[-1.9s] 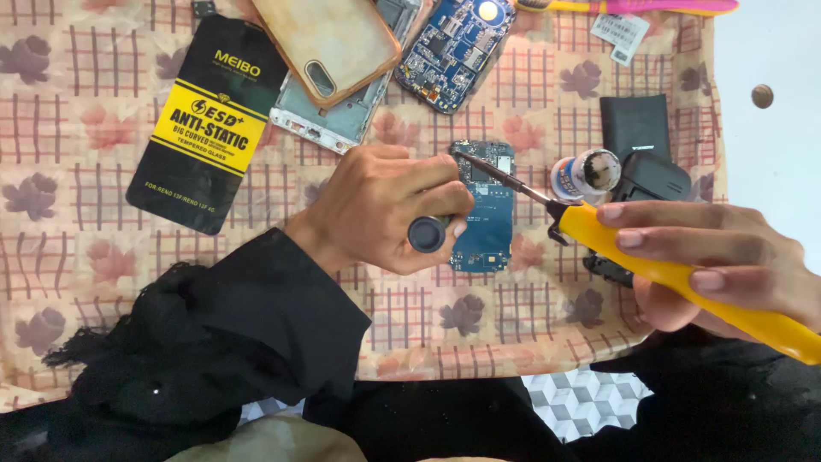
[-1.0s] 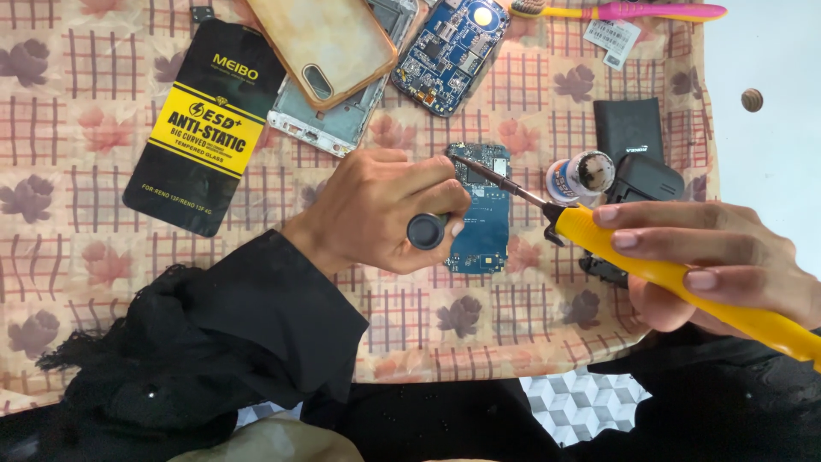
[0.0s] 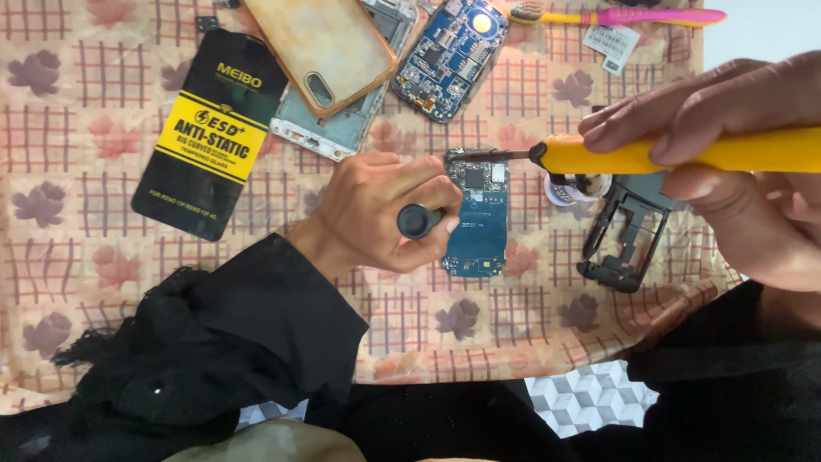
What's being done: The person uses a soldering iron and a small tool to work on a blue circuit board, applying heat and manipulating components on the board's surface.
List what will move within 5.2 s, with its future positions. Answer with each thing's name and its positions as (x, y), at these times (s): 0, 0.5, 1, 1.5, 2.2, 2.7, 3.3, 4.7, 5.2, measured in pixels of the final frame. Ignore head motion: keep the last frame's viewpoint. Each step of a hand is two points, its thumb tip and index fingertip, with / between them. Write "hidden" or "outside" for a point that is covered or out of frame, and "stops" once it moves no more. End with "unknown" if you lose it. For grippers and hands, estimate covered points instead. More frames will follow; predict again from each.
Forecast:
right hand: (663, 181)/(658, 146) (682, 177)/(667, 152) (695, 176)/(671, 151) (696, 167)/(694, 158) (675, 182)/(656, 154) (677, 141)/(654, 168) (675, 187)/(662, 151) (683, 192)/(661, 161) (710, 203)/(680, 159)

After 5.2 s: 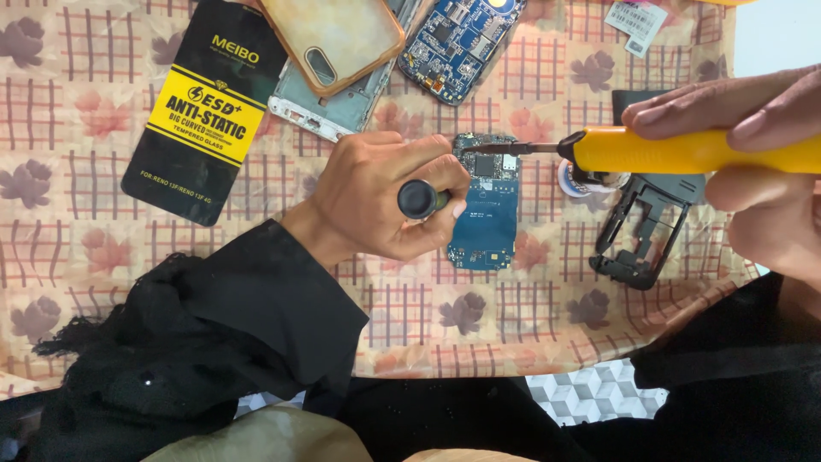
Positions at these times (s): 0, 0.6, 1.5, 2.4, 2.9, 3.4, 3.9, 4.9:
right hand: (736, 197)/(708, 150) (717, 195)/(732, 159) (717, 199)/(728, 158) (736, 169)/(726, 152) (746, 176)/(732, 158) (715, 190)/(726, 159) (717, 183)/(704, 164) (714, 178)/(706, 159)

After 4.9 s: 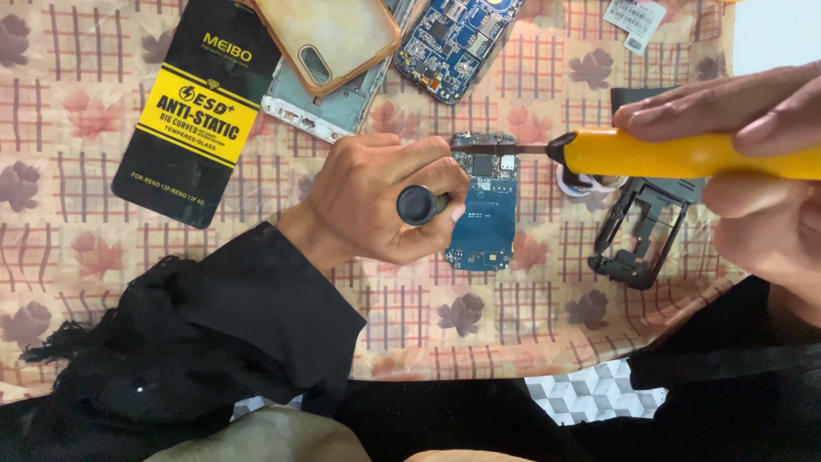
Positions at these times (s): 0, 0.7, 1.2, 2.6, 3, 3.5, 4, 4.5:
yellow soldering iron: (648, 154) (646, 162) (644, 182) (653, 180) (655, 172) (661, 168) (653, 175) (653, 187)
small screwdriver with round black cap: (421, 204) (421, 202) (423, 192) (422, 184) stops
right hand: (715, 177)/(706, 158) (690, 172)/(698, 159) (641, 192)/(675, 162) (651, 180)/(686, 154) (671, 175)/(698, 149) (675, 179)/(695, 161) (681, 166)/(690, 170) (677, 187)/(686, 187)

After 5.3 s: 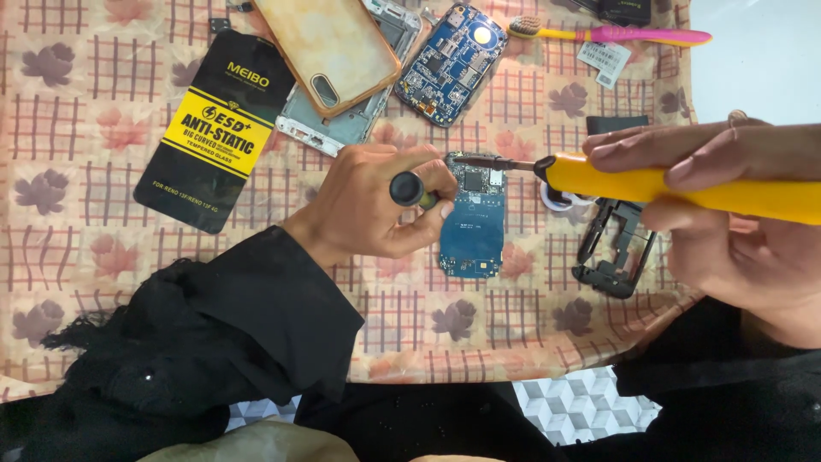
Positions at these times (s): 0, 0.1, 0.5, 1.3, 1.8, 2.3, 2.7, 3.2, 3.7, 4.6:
yellow soldering iron: (632, 184) (630, 185) (628, 186) (630, 192) (630, 202) (629, 187) (632, 187) (634, 193) (635, 184) (635, 184)
small screwdriver with round black cap: (412, 191) (411, 192) (417, 196) (419, 198) (422, 202) stops
right hand: (663, 184)/(667, 168) (658, 192)/(661, 168) (648, 189)/(655, 168) (665, 185)/(655, 190) (664, 199)/(659, 201) (669, 179)/(661, 173) (673, 187)/(670, 177) (672, 191)/(670, 182) (667, 200)/(660, 182) (666, 199)/(658, 186)

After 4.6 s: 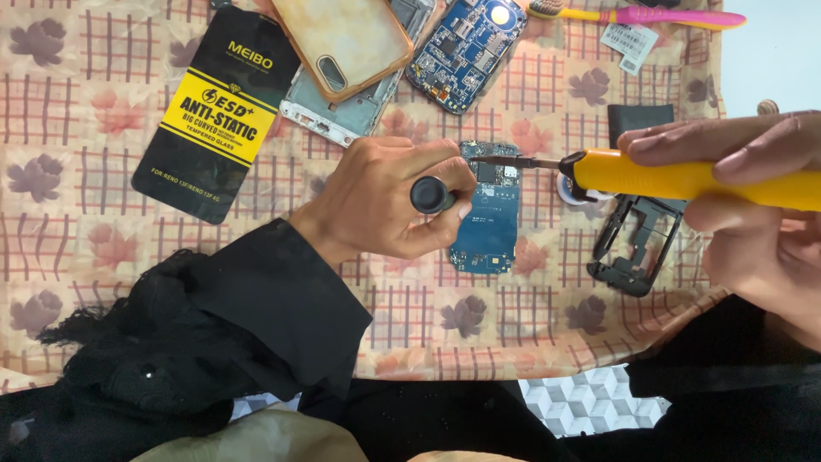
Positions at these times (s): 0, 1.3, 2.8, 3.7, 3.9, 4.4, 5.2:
right hand: (689, 195)/(683, 182) (691, 201)/(681, 182) (729, 219)/(709, 194) (706, 201)/(696, 179) (700, 203)/(698, 181) (704, 216)/(692, 196) (719, 241)/(701, 209)

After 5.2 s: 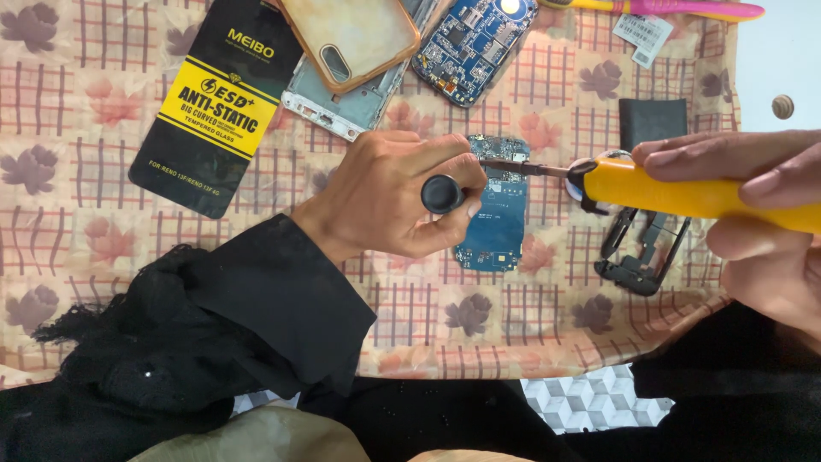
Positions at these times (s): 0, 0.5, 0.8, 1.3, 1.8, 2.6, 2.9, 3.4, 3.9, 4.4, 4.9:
right hand: (731, 241)/(715, 208) (763, 249)/(738, 204) (760, 251)/(734, 203) (761, 251)/(739, 210) (728, 234)/(708, 210) (720, 236)/(699, 209) (736, 236)/(697, 222) (747, 243)/(715, 219) (742, 240)/(708, 211) (732, 233)/(701, 202) (762, 215)/(716, 207)

